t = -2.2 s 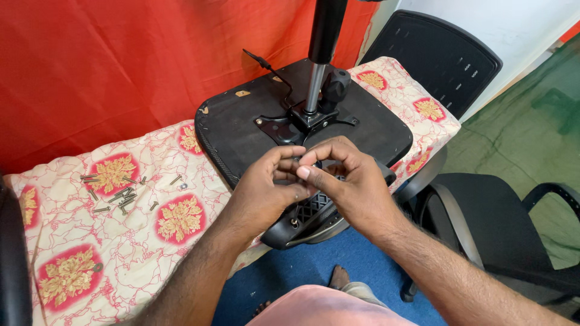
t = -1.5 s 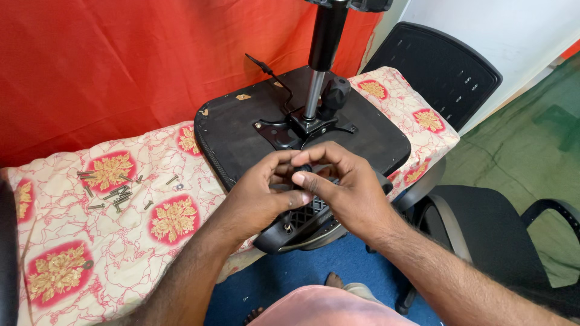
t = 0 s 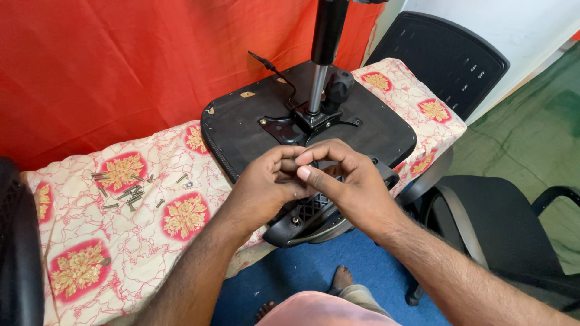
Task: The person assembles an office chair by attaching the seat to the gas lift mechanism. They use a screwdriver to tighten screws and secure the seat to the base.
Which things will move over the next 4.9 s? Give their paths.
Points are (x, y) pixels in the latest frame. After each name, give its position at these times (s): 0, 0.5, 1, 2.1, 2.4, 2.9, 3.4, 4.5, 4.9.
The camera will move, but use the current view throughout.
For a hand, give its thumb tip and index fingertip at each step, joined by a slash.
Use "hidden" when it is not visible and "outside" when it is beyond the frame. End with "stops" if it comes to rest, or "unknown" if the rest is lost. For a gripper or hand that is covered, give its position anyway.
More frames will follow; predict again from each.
right hand: (304, 173)/(300, 164) (309, 168)/(303, 160) (314, 166)/(303, 158) (311, 166)/(301, 156) (303, 167)/(300, 162) (298, 172)/(299, 165) (304, 173)/(300, 165) (306, 172)/(302, 165) (315, 168)/(303, 158)

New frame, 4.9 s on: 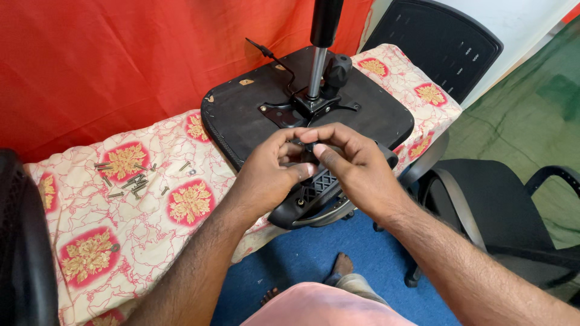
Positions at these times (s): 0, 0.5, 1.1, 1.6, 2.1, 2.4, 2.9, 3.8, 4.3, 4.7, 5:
black-handled screwdriver: (307, 158) (307, 163) (307, 162) (312, 171) (335, 167) (351, 159) (364, 143) (390, 89) (437, 195) (430, 239) (437, 237)
black loop armrest with silver trim: (322, 191) (322, 191) (322, 191) (322, 191) (322, 191) (322, 191) (322, 191) (347, 176) (354, 198) (357, 241) (359, 219)
metal screw: (300, 201) (300, 201) (300, 201) (299, 203) (298, 204) (298, 198) (271, 149) stops
left hand: (311, 171)/(308, 136) (315, 172)/(317, 133) (312, 176)/(314, 143) (311, 201)/(304, 174) (300, 211)/(297, 199) (301, 200)/(294, 196) (277, 159)/(273, 155) (327, 211)/(315, 182) (335, 229)/(324, 207) (332, 267)/(311, 244) (315, 251)/(290, 225)
right hand: (316, 150)/(303, 140) (314, 156)/(301, 145) (314, 160)/(301, 142) (314, 163)/(309, 146) (325, 176)/(320, 151) (349, 154)/(351, 132) (371, 138)/(367, 128) (377, 91)/(375, 84) (388, 179)/(371, 157) (397, 197)/(390, 177) (437, 186)/(440, 187)

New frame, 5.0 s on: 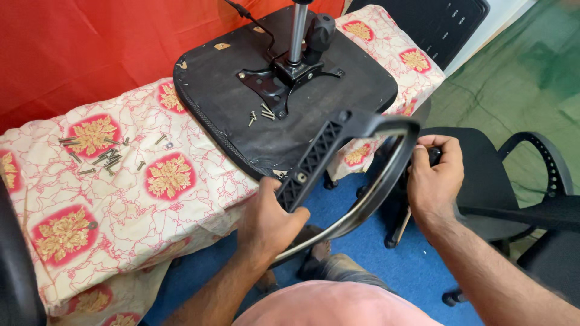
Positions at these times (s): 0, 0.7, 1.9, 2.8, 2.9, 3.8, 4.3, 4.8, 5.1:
black-handled screwdriver: (417, 192) (324, 219) (44, 222) (53, 220) (64, 214) (269, 126) (300, 99) (299, 54) (295, 38)
black loop armrest with silver trim: (344, 177) (217, 121) outside outside outside stops
left hand: (301, 209)/(277, 186) (187, 204)/(181, 207) outside outside outside (258, 152)/(256, 152) (256, 120)/(254, 116) (201, 103)/(200, 124) (205, 101)/(205, 119)
right hand: (419, 144)/(422, 144) (277, 179)/(288, 184) outside outside (11, 212)/outside (255, 104)/(267, 72) (294, 61)/(298, 62) outside outside

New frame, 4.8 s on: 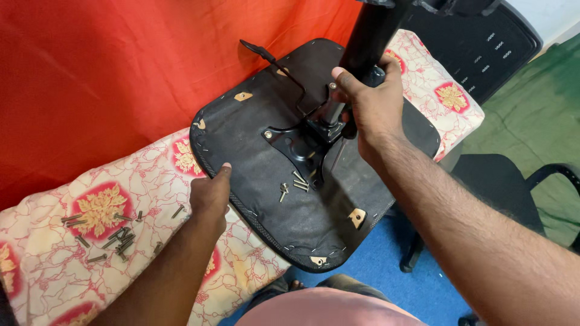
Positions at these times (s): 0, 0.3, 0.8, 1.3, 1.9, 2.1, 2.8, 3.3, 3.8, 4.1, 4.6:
black-handled screwdriver: (349, 131) (345, 115) (366, 99) (473, 127) (485, 124) (478, 121) (431, 126) (397, 129) (385, 131) (402, 126) (418, 135)
black chair seat with gas lift and base: (314, 145) (313, 142) (319, 148) (407, 177) (425, 170) (402, 165) (379, 167) (350, 164) (333, 161) (339, 160) (336, 169)
left hand: (228, 166)/(225, 183) (232, 162)/(230, 175) (242, 178)/(241, 185) (254, 229)/(271, 234) (382, 286)/(376, 279) (277, 239)/(286, 237) (317, 272)/(312, 268) (302, 273)/(278, 266) (284, 271)/(268, 271) (268, 264)/(238, 277) (391, 175)/(370, 163)
right hand: (336, 74)/(364, 61) (342, 57)/(365, 49) (364, 36)/(372, 32) (458, 65)/(463, 53) (474, 62)/(477, 50) (469, 54)/(474, 46) (413, 70)/(416, 58) (377, 75)/(381, 61) (358, 88)/(361, 69) (375, 91)/(371, 64) (417, 93)/(410, 93)

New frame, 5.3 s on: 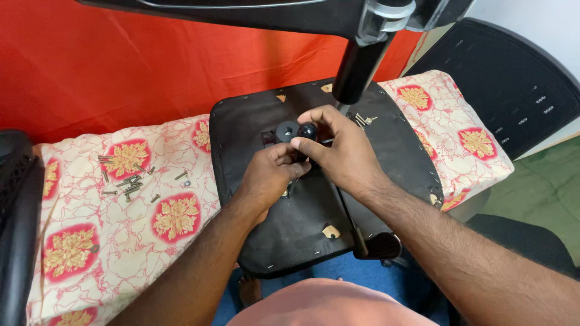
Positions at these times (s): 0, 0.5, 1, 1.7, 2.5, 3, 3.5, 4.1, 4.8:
black-handled screwdriver: (303, 149) (297, 147) (296, 144) (290, 149) (287, 148) (283, 150) stops
left hand: (306, 166)/(310, 154) (299, 165)/(306, 154) (299, 162)/(303, 148) (302, 159)/(301, 144) (292, 155)/(276, 144) (292, 158)/(284, 133) (296, 159)/(288, 138) (298, 157)/(295, 138) (291, 159)/(290, 142)
right hand: (295, 143)/(300, 124) (289, 143)/(298, 124) (288, 142)/(294, 121) (286, 149)/(276, 132) (280, 150)/(272, 135) (284, 145)/(270, 135) (284, 144)/(277, 134) (285, 137)/(275, 131) (290, 142)/(278, 134)

